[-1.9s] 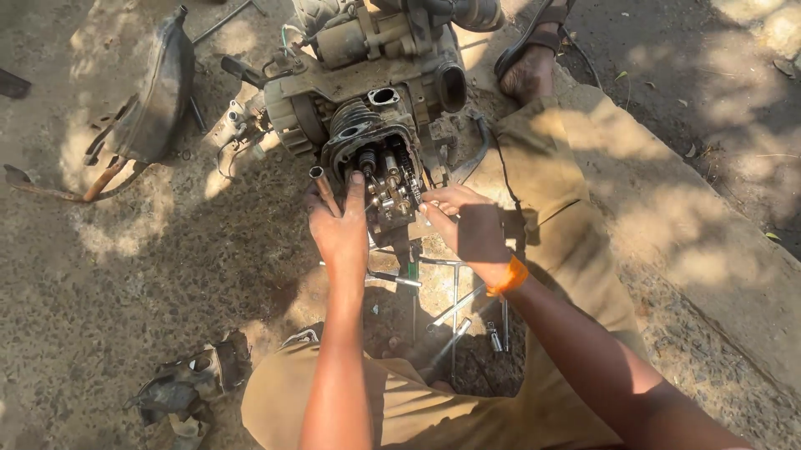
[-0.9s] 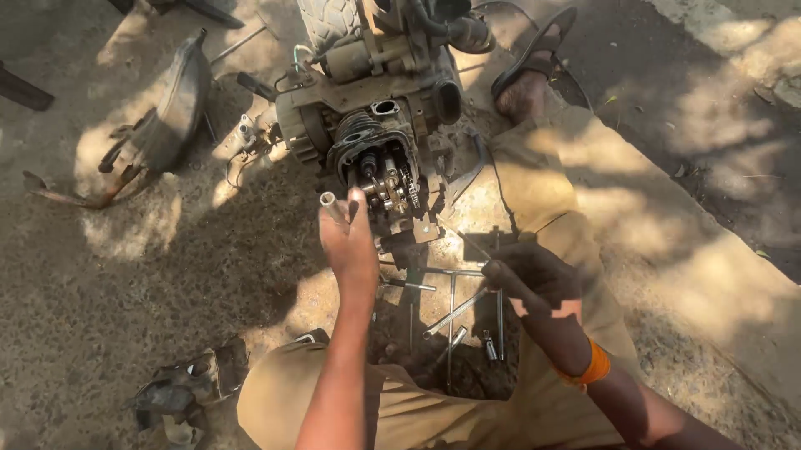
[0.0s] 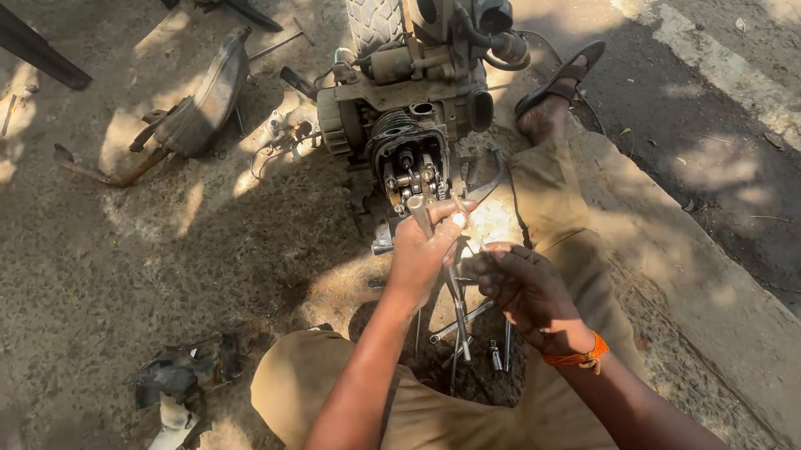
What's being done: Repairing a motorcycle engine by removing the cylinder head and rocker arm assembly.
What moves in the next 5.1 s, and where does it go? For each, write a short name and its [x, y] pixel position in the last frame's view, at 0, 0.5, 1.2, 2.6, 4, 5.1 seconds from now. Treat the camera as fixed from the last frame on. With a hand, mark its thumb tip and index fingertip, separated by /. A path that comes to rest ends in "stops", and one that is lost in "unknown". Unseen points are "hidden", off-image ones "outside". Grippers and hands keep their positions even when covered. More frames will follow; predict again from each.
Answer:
T-handle socket wrench: [448, 273] [405, 258] [444, 265] [455, 273] [459, 269] [541, 297]
long engine bolt: [467, 229] [460, 233] [475, 217] [485, 235] [441, 208] hidden
left hand: [462, 220]/[473, 209] [437, 208]/[436, 202] [493, 239]/[495, 237] [475, 215]/[484, 216] [455, 209]/[466, 215] [313, 385]/[316, 386]
right hand: [503, 252]/[487, 256] [496, 257]/[476, 256] [503, 244]/[489, 246] [505, 245]/[499, 244] [488, 309]/[478, 269] [534, 291]/[540, 306]

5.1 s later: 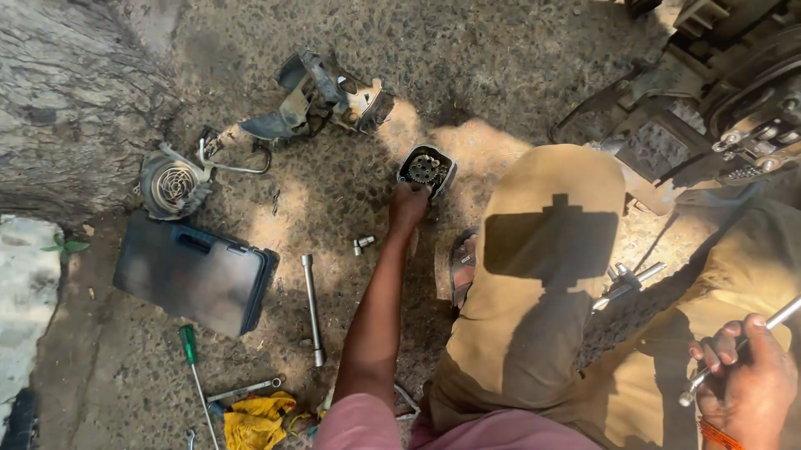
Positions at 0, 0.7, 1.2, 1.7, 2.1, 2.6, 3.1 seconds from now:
T-handle socket wrench: [756, 335] [753, 286] [717, 297] outside outside outside outside
left hand: [429, 188]/[426, 190] [386, 178]/[386, 179] [761, 82]/[763, 64] outside outside outside outside
right hand: [755, 325]/[741, 339] [720, 315]/[715, 302] [738, 344]/[702, 333] outside outside outside outside

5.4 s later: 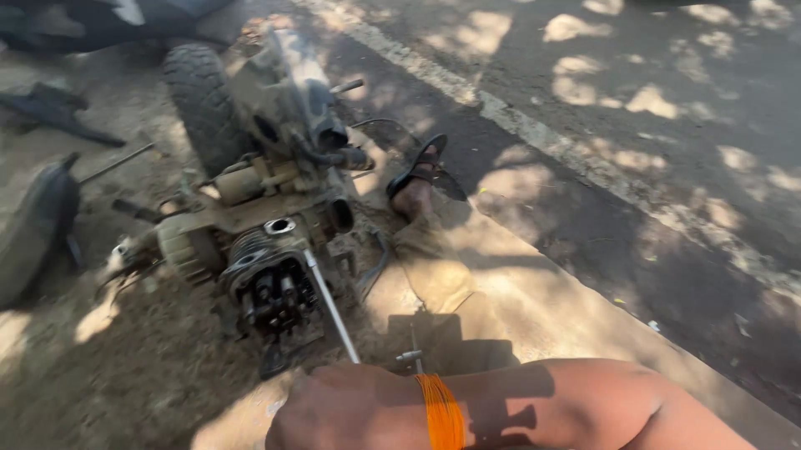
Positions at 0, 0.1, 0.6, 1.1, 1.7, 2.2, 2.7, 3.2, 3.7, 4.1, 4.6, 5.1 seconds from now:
T-handle socket wrench: [343, 333] [363, 307] [357, 327] [368, 333] [390, 333] [383, 323] [389, 332] [387, 327] [383, 340] [385, 335] stops
left hand: [449, 316]/[432, 315] [424, 331]/[409, 333] [418, 365]/[398, 347] [381, 367]/[393, 355] [374, 282]/[392, 295] [379, 280]/[387, 284] [376, 279]/[384, 288] [379, 279]/[381, 285] [367, 276]/[375, 282] [366, 275]/[375, 277] [361, 273]/[367, 281] [381, 286]/[385, 297]

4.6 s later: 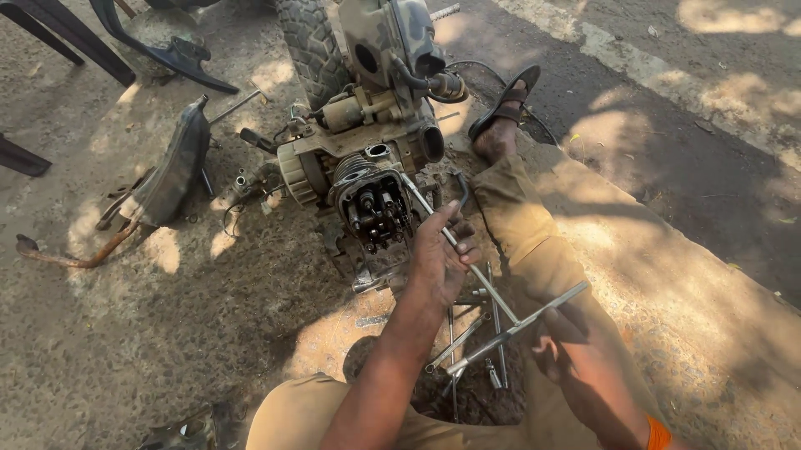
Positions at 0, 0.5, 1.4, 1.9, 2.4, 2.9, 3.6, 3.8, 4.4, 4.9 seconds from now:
left hand: [453, 204]/[456, 214] [473, 215]/[475, 228] [468, 219]/[467, 230] [463, 209]/[460, 220] [454, 203]/[455, 214] [447, 195]/[450, 207] [447, 196]/[449, 210] [439, 196]/[441, 210] [467, 219]/[480, 235] [469, 214]/[474, 219]
right hand: [541, 320]/[518, 304] [490, 384]/[479, 347] [536, 351]/[543, 340] [525, 359]/[536, 315] [528, 367]/[529, 333] [515, 395]/[519, 353] [525, 343]/[544, 285] [482, 395]/[480, 328] [519, 301]/[504, 277] [504, 318]/[504, 296]

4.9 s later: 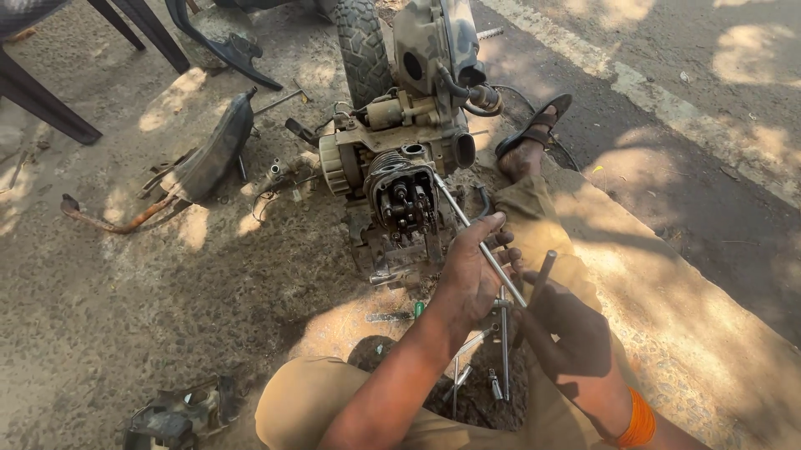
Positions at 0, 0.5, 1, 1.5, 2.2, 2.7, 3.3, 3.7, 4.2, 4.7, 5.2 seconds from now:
left hand: [493, 216]/[497, 223] [493, 213]/[497, 221] [487, 207]/[491, 216] [485, 206]/[488, 212] [478, 208]/[482, 213] [478, 203]/[479, 211] [475, 201]/[474, 210] [472, 205]/[470, 215] [476, 207]/[478, 216] [497, 212]/[502, 222] [492, 212]/[496, 219]
right hand: [519, 316]/[520, 296] [536, 358]/[534, 310] [529, 362]/[544, 303] [540, 347]/[556, 283] [512, 386]/[503, 346] [525, 364]/[523, 321] [527, 373]/[523, 316] [524, 371]/[519, 313] [522, 330]/[514, 312] [513, 356]/[518, 329] [540, 327]/[527, 322]

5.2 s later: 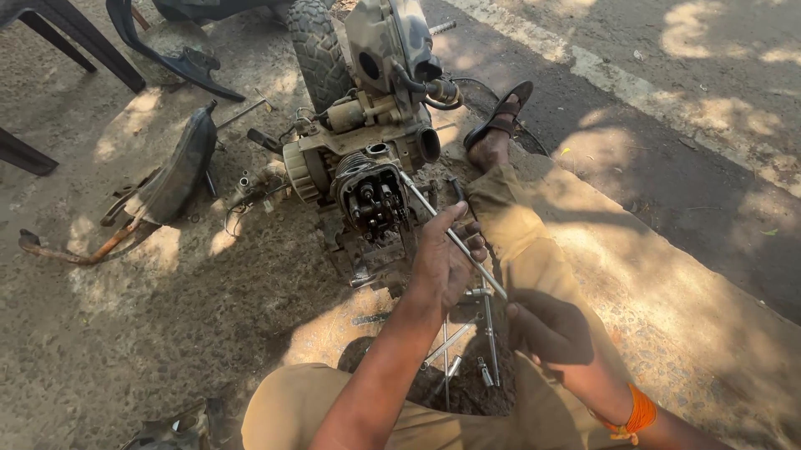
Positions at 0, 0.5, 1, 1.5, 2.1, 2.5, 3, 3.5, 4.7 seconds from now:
left hand: [455, 206]/[462, 212] [453, 198]/[457, 206] [450, 200]/[453, 208] [446, 196]/[453, 206] [442, 199]/[450, 206] [442, 198]/[449, 206] [438, 199]/[444, 207] [439, 198]/[446, 205] [436, 206]/[443, 213]
right hand: [512, 313]/[501, 310] [496, 325]/[497, 295] [468, 385]/[498, 385] [492, 340]/[506, 268] [472, 366]/[486, 361] [498, 332]/[517, 270] [477, 374]/[506, 371] [484, 361]/[491, 338] [482, 385]/[508, 386]

